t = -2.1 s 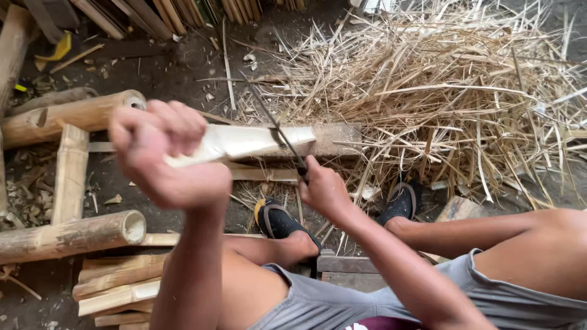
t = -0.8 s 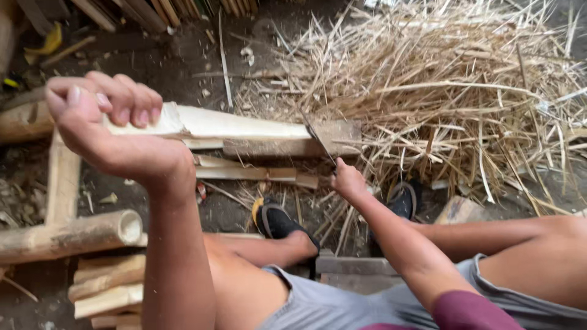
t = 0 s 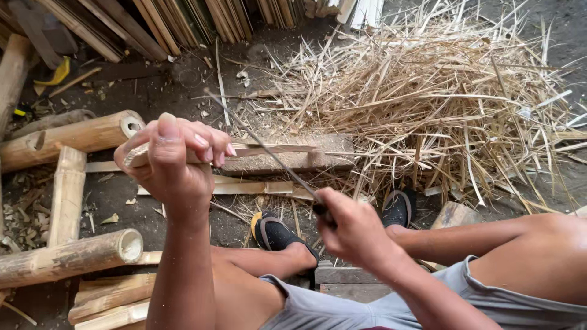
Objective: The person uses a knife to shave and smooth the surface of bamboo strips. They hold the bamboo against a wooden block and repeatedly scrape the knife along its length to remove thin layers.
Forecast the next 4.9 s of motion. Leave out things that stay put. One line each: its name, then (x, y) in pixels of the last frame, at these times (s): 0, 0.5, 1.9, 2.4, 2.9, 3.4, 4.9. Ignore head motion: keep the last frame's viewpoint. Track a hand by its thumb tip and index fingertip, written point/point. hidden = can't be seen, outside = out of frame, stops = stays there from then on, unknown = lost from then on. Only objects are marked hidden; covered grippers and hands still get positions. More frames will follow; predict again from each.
long knife with dark handle: (275, 160) (282, 155) (302, 152) (312, 160) (260, 152) (304, 164) (290, 157)
pale flat bamboo strip: (229, 150) (216, 149) (194, 148) (198, 145) (208, 148) (198, 146) (206, 127)
left hand: (164, 123)/(199, 156) (127, 124)/(170, 153) (90, 112)/(133, 143) (101, 110)/(145, 134) (104, 114)/(154, 138) (68, 116)/(120, 134) (175, 110)/(144, 114)
right hand: (324, 215)/(321, 200) (310, 215)/(316, 201) (323, 196)/(325, 186) (335, 199)/(333, 187) (298, 205)/(300, 192) (321, 196)/(323, 184) (320, 200)/(321, 192)

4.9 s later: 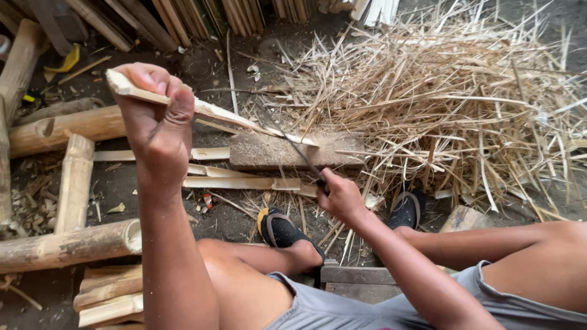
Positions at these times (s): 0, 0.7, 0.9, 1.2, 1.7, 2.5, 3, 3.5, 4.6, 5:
long knife with dark handle: (295, 148) (291, 133) (288, 138) (284, 140) (291, 150) (333, 163) (324, 150) (338, 163) (312, 157) (299, 143)
pale flat bamboo strip: (213, 111) (233, 109) (234, 111) (233, 111) (225, 107) (212, 109) (210, 106) (244, 99) (234, 130) (224, 132)
left hand: (181, 92)/(150, 95) (222, 81)/(189, 90) (212, 72)/(179, 78) (212, 74)/(184, 80) (191, 74)/(174, 83) (174, 58)/(156, 68) (159, 61)/(130, 64) (156, 90)/(209, 91) (150, 90)/(168, 104) (114, 100)/(149, 119)
right hand: (324, 191)/(326, 184) (315, 193)/(316, 185) (314, 189)/(318, 189) (317, 195)/(324, 195) (319, 197)/(321, 188) (344, 189)/(344, 181) (336, 185)/(337, 172) (350, 191)/(352, 189) (329, 195)/(329, 185) (317, 187)/(319, 179)

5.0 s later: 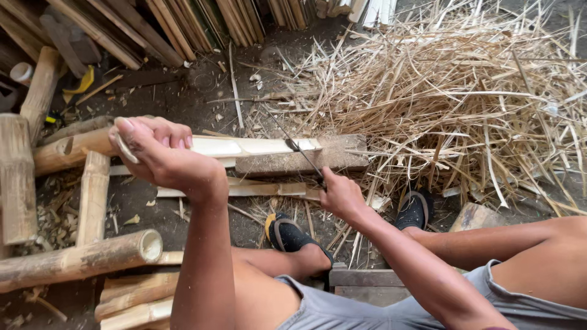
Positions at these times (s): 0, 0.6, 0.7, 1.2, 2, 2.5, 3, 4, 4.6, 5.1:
long knife with dark handle: (299, 151) (310, 161) (298, 160) (288, 175) (321, 165) (251, 154) (291, 164) (287, 164) (292, 166) (272, 153)
pale flat bamboo strip: (222, 148) (215, 147) (216, 147) (212, 157) (209, 157) (223, 152) (215, 153) (223, 156) (212, 153) (224, 147)
left hand: (116, 125)/(150, 139) (112, 114)/(139, 127) (116, 114)/(144, 129) (100, 121)/(137, 135) (109, 119)/(144, 135) (135, 126)/(162, 145) (121, 120)/(146, 138) (129, 137)/(188, 150) (117, 111)/(155, 135) (165, 118)/(191, 152)
right hand: (320, 194)/(321, 186) (330, 201)/(330, 194) (321, 211)/(321, 203) (313, 203)/(313, 196) (332, 193)/(338, 183) (298, 203)/(300, 192) (307, 197)/(310, 187) (314, 207)/(315, 198) (320, 203)/(322, 200) (316, 213)/(316, 201)

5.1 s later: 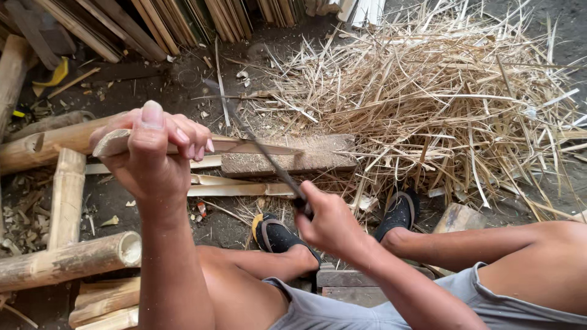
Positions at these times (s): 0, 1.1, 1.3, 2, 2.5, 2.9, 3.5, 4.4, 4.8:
long knife with dark handle: (263, 151) (297, 165) (252, 149) (319, 165) (305, 149) (319, 163) (321, 178) (172, 237) (180, 192)
pale flat bamboo strip: (213, 146) (205, 136) (204, 118) (193, 116) (195, 110) (186, 112) (188, 101) (168, 271) (173, 246)
left hand: (149, 114)/(177, 151) (160, 107)/(146, 100) (175, 104)/(154, 106) (147, 76)/(136, 86) (146, 67)/(111, 70) (120, 61)/(77, 55) (246, 127)/(244, 122) (153, 269)/(134, 284) (172, 228)/(156, 231)
right hand: (307, 212)/(308, 200) (319, 204)/(320, 192) (298, 211)/(303, 201) (335, 191)/(335, 182) (318, 188)/(318, 169) (328, 192)/(332, 174) (328, 202)/(331, 193) (207, 245)/(208, 235) (207, 210)/(211, 201)

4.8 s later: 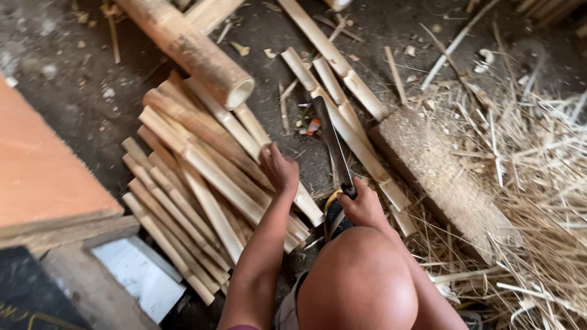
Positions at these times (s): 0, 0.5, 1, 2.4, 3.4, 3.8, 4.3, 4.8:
long knife with dark handle: (336, 151) (385, 155) (476, 219) (510, 309) (567, 317) (473, 305) outside outside
pale flat bamboo strip: (254, 148) (229, 158) stops
curved bamboo strip with node: (350, 139) (330, 119) (418, 138) (567, 298) outside outside outside outside
left hand: (284, 155)/(272, 143) (339, 123)/(325, 125) (411, 133)/(405, 120) (537, 252)/(512, 228) outside outside outside outside
right hand: (340, 195)/(347, 188) (377, 196)/(384, 190) (443, 265)/(448, 263) outside outside outside outside outside

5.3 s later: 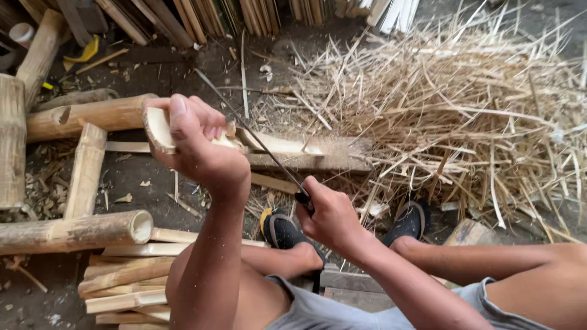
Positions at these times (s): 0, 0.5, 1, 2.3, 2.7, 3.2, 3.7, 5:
long knife with dark handle: (260, 144) (308, 163) (263, 150) (320, 165) (335, 168) (290, 154) (326, 162) (332, 165)
curved bamboo strip with node: (240, 140) (231, 141) (256, 163) (230, 159) (222, 143) (230, 157) (225, 155) (221, 146)
left hand: (178, 109)/(191, 120) (152, 106)/(178, 134) (213, 156)/(214, 161) (175, 143)/(180, 152) (107, 116)/(156, 113) (146, 129)/(178, 157) (163, 127)/(175, 153) (148, 106)/(165, 130)
right hand: (306, 203)/(313, 195) (324, 193)/(326, 185) (302, 204)/(308, 190) (328, 193)/(329, 181) (345, 200)/(350, 194) (310, 206)/(315, 198) (337, 201)/(342, 193) (347, 196)/(348, 186)

